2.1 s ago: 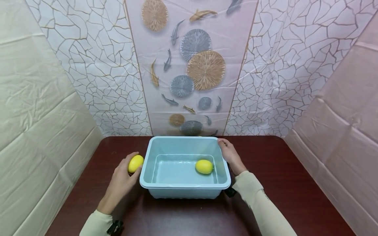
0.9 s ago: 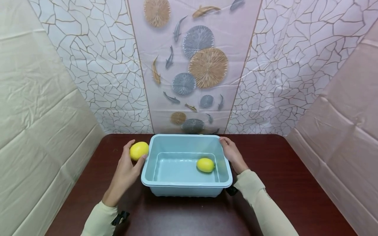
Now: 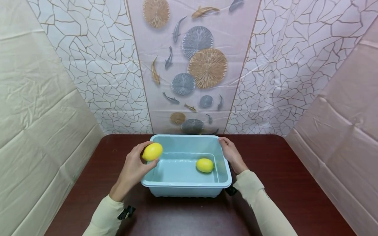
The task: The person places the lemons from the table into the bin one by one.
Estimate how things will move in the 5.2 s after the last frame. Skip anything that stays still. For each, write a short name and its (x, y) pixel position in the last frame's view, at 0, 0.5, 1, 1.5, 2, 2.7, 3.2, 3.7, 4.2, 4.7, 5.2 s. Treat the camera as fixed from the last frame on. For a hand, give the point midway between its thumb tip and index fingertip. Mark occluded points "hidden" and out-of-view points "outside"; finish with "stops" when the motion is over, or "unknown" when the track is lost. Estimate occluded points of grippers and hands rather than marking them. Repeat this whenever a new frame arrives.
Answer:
light blue plastic bin: (186, 165) (186, 165) (186, 165) (186, 165) (186, 165) (186, 165) (186, 165) (186, 165) (186, 165) (183, 167) (179, 170)
yellow lemon: (152, 152) (158, 154) (164, 156) (167, 158) (168, 159) (166, 175) (166, 175) (166, 175) (166, 175) (166, 176) (164, 179)
left hand: (160, 151) (165, 153) (171, 156) (174, 158) (175, 159) (172, 154) (166, 147) (158, 142) (155, 145) (151, 146) (148, 148)

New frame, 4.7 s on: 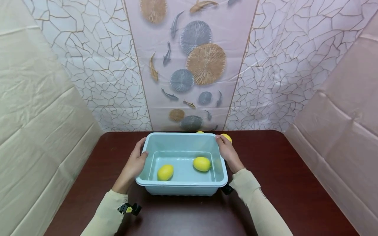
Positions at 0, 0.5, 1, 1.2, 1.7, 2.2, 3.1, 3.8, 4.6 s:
light blue plastic bin: (182, 164) (179, 167) (175, 168) (173, 169) (167, 169) (155, 169) (142, 169) (136, 165) (135, 164)
yellow lemon: (165, 173) (163, 176) (159, 177) (157, 179) (152, 180) (141, 181) (131, 180) (124, 179) (125, 179)
yellow lemon: (202, 164) (200, 166) (197, 167) (195, 168) (189, 167) (178, 166) (165, 166) (148, 173) (153, 161)
left hand: (150, 143) (147, 145) (143, 149) (141, 151) (136, 155) (124, 155) (109, 157) (100, 160) (99, 163)
right hand: (219, 135) (217, 137) (214, 138) (212, 138) (205, 137) (196, 142) (187, 152) (206, 152) (226, 137)

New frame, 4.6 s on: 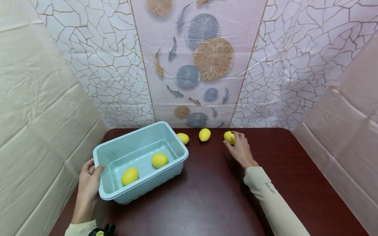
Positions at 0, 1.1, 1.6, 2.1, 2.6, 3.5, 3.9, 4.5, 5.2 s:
yellow lemon: (230, 138) (229, 136) (227, 136) (218, 132) (208, 131) (194, 130) (189, 131) (180, 133) (169, 137)
right hand: (232, 135) (231, 134) (229, 134) (219, 129) (209, 129) (195, 129) (190, 130) (180, 132) (169, 136)

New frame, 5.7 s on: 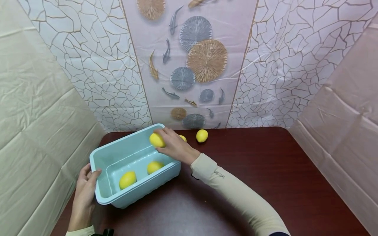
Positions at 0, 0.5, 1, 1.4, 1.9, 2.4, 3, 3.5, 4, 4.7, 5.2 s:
yellow lemon: (157, 140) (156, 140) (156, 138) (155, 140) (155, 156) stops
right hand: (159, 140) (157, 139) (156, 137) (156, 140) (157, 146) (161, 141) (165, 138) (173, 132) (185, 128) (195, 131) (199, 132)

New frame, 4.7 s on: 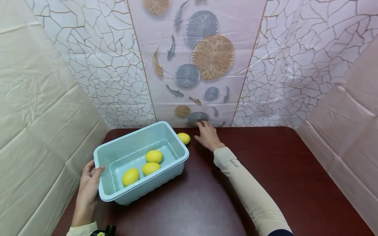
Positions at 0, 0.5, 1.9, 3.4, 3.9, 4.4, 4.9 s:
yellow lemon: (207, 135) (207, 135) (203, 134) (199, 134) (196, 135) (194, 134) (191, 134)
right hand: (199, 129) (203, 131) (203, 134) (198, 133) (196, 133) (193, 132) (188, 131)

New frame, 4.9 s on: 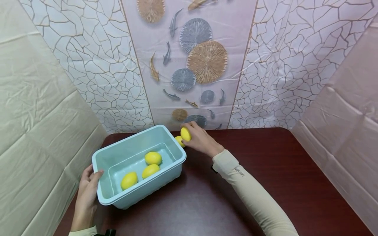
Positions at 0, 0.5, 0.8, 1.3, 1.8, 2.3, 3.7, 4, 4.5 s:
yellow lemon: (186, 134) (184, 134) (182, 133) (180, 131) (177, 134) (176, 135) (162, 144) (162, 145) (165, 146)
right hand: (185, 133) (183, 133) (181, 133) (181, 132) (178, 134) (175, 136) (163, 143) (163, 145) (164, 147)

